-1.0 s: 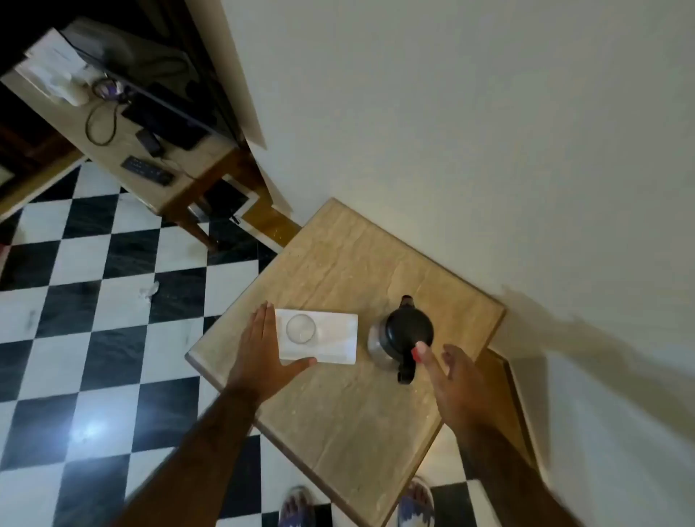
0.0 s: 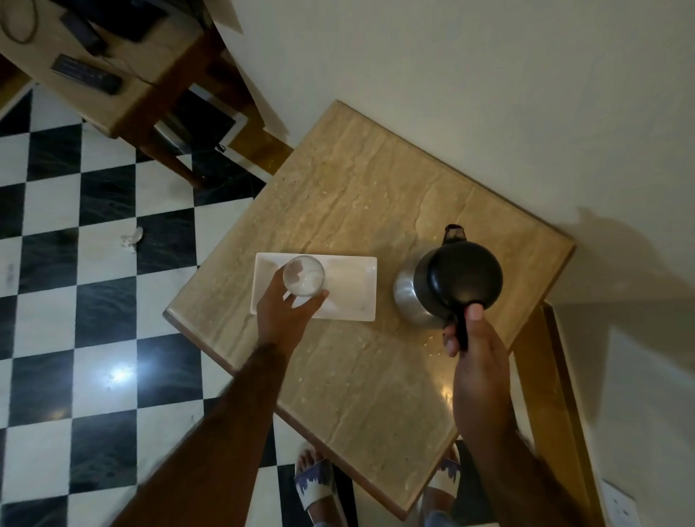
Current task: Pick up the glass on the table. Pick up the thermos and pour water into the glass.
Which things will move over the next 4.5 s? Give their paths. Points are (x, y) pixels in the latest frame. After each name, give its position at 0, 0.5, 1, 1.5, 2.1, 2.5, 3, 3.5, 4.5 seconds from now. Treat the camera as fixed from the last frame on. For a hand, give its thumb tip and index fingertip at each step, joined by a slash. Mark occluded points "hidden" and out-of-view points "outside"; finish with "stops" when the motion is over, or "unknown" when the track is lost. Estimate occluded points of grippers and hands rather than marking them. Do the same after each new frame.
clear drinking glass: (303, 279) (282, 266) hidden hidden hidden hidden hidden hidden hidden
steel thermos with black lid: (446, 284) (530, 283) hidden hidden hidden hidden hidden hidden hidden
left hand: (326, 294)/(300, 269) (310, 289)/(279, 241) unknown
right hand: (471, 310)/(445, 325) (679, 267)/(584, 308) unknown

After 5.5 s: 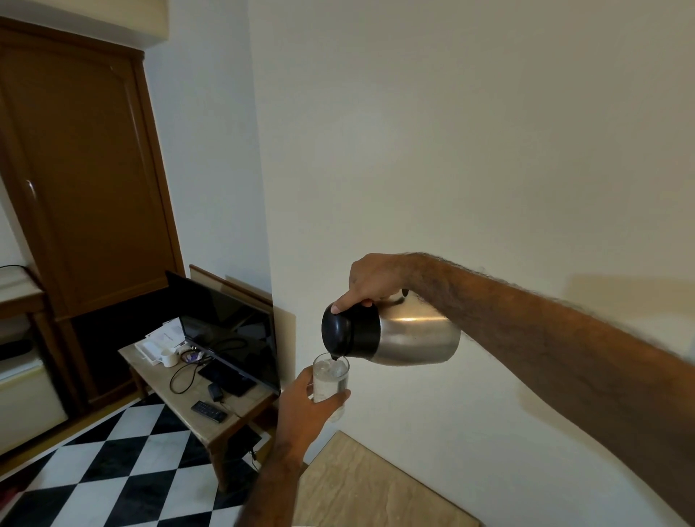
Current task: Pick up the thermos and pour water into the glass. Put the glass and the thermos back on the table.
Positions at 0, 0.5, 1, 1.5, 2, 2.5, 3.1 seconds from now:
clear drinking glass: (330, 378) (333, 383) (337, 415) (330, 477) outside outside outside
steel thermos with black lid: (392, 330) (403, 381) (409, 422) (406, 460) (401, 506) (398, 522) (395, 524)
left hand: (347, 391)/(325, 371) (349, 401)/(332, 385) (356, 428)/(336, 411) (344, 487)/(323, 467) outside/(320, 519) outside outside/(317, 509)
right hand: (333, 309)/(371, 304) (393, 307)/(416, 339) (432, 395)/(426, 420) (430, 459)/(419, 467) (424, 517)/(414, 518) outside (425, 522)/(427, 526)

